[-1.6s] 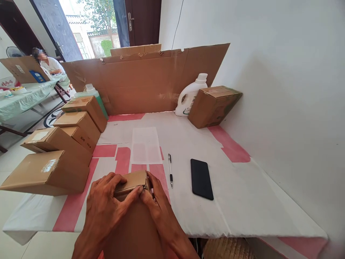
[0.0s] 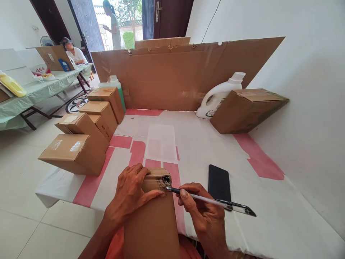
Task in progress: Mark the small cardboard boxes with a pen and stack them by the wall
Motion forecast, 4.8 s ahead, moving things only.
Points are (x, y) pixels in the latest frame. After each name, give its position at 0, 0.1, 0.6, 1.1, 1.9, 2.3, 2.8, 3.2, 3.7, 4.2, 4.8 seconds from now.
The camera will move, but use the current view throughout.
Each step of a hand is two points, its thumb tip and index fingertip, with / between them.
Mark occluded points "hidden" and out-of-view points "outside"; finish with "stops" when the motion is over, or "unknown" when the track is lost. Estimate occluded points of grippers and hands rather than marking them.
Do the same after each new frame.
cardboard box with ink-marked corner: (151, 216) (151, 216) (151, 215) (150, 217) (140, 227) (138, 232) (146, 222) (149, 218) (151, 212) (151, 202) (158, 180)
black and clear pen: (209, 201) (217, 200) (191, 165) (192, 173) stops
black smartphone: (220, 186) (220, 186) (220, 186) (220, 184) (172, 212) (178, 208) (183, 206) (209, 185) (208, 191) (204, 191) (204, 185)
left hand: (162, 187)/(150, 177) (162, 188)/(150, 177) (160, 186)/(149, 177) (159, 185)/(149, 178) (150, 181)/(147, 184) (146, 180)/(145, 187) (151, 176)/(147, 179) (150, 175)/(146, 178) (150, 170)/(148, 175) (123, 174)/(122, 162) (123, 191)/(126, 177)
right hand: (182, 190)/(179, 194) (187, 189)/(185, 194) (190, 174)/(189, 175) (211, 189)/(231, 196) (177, 229)/(165, 205) unknown

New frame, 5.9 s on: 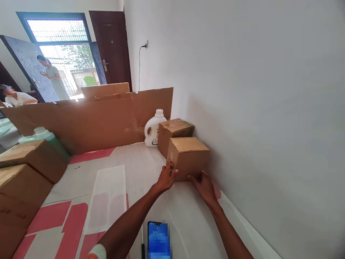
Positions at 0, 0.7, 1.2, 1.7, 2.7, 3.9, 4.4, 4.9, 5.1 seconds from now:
cardboard box with ink-marked corner: (188, 158) (176, 164) stops
cardboard box with corner hole: outside outside outside (72, 235) (83, 245) outside outside outside outside
left hand: (178, 170)/(170, 161) (115, 225)/(109, 197) unknown

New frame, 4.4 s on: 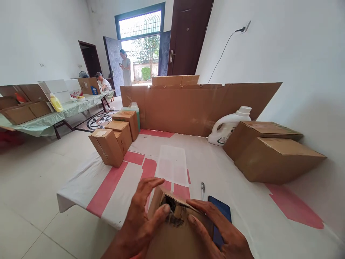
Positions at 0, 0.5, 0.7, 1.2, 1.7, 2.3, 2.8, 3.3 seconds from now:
cardboard box with corner hole: (174, 227) (175, 220) (176, 237) (169, 230) (173, 230) (173, 233) (173, 229) (174, 228)
black and clear pen: (203, 191) (203, 191) (203, 191) (203, 191) (204, 193) (249, 231) (224, 233) (245, 212)
left hand: (166, 204)/(165, 185) (171, 224)/(181, 203) (169, 219)/(177, 199) (160, 203)/(163, 190) (162, 207)/(164, 189) (165, 207)/(163, 181) (168, 218)/(161, 179) (167, 216)/(160, 180)

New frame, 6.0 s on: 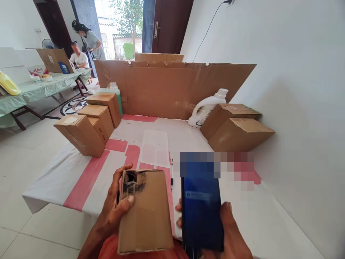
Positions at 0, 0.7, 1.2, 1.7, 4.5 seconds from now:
cardboard box with corner hole: (146, 210) (138, 190) (145, 187) (142, 172) (264, 152)
narrow cardboard box with white label: (80, 135) (80, 135) (80, 135) (80, 135) (113, 146)
black smartphone: (201, 204) (195, 185) stops
left hand: (133, 194)/(130, 166) (120, 171)/(126, 159) unknown
right hand: (217, 196)/(187, 190) (197, 185)/(197, 188) (146, 217)/(148, 196) (157, 190)/(165, 166) (125, 161)/(133, 147)

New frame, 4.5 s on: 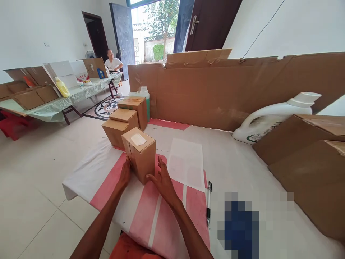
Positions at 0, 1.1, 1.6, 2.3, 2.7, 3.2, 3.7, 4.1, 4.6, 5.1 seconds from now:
narrow cardboard box with white label: (139, 154) (183, 187) (197, 202) (196, 176) (182, 238) (189, 254) (184, 249) (191, 251) (189, 251) (187, 250)
black and clear pen: (209, 204) (209, 204) (209, 204) (209, 204) (209, 204) (209, 204) (209, 204) (213, 195) (272, 241) (255, 241)
left hand: (125, 153)/(134, 153) (162, 226)/(163, 195) (171, 223)/(170, 190) (190, 187)/(180, 160) (186, 202)/(182, 176) (181, 196)/(191, 190) (179, 197)/(182, 188) (186, 217)/(188, 190) (189, 219)/(190, 190) (186, 217)/(187, 188)
right hand: (150, 173)/(159, 157) (188, 225)/(195, 203) (215, 223)/(218, 198) (217, 177)/(199, 168) (196, 202)/(179, 190) (189, 198)/(193, 184) (184, 199)/(187, 184) (207, 203)/(214, 210) (239, 217)/(230, 214) (214, 215)/(207, 217)

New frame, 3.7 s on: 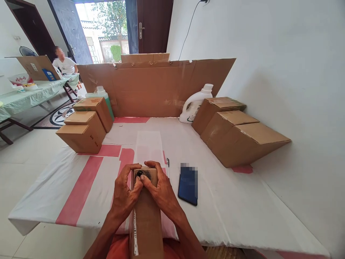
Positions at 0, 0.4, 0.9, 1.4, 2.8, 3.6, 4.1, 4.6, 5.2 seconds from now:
narrow cardboard box with white label: (146, 212) (148, 209) (147, 210) (146, 211) (146, 213) (139, 220) (141, 253) (135, 255) (139, 213)
black and clear pen: (168, 165) (167, 167) (181, 175) (176, 180) (164, 177) stops
black smartphone: (188, 184) (188, 184) (188, 184) (188, 184) (188, 182) (163, 196) (150, 202) (150, 205) (191, 183)
left hand: (139, 176)/(141, 167) (144, 188)/(143, 167) (147, 189)/(145, 167) (146, 188)/(144, 166) (143, 183)/(141, 164) (143, 186)/(143, 169) (135, 190)/(137, 172) (135, 182)/(138, 168) (133, 174)/(132, 161)
right hand: (142, 175)/(145, 164) (166, 175)/(171, 178) (170, 170)/(168, 172) (159, 176)/(156, 181) (181, 188)/(195, 188) (165, 207)/(156, 191) (164, 198)/(144, 193) (167, 197)/(142, 195) (196, 178)/(190, 182)

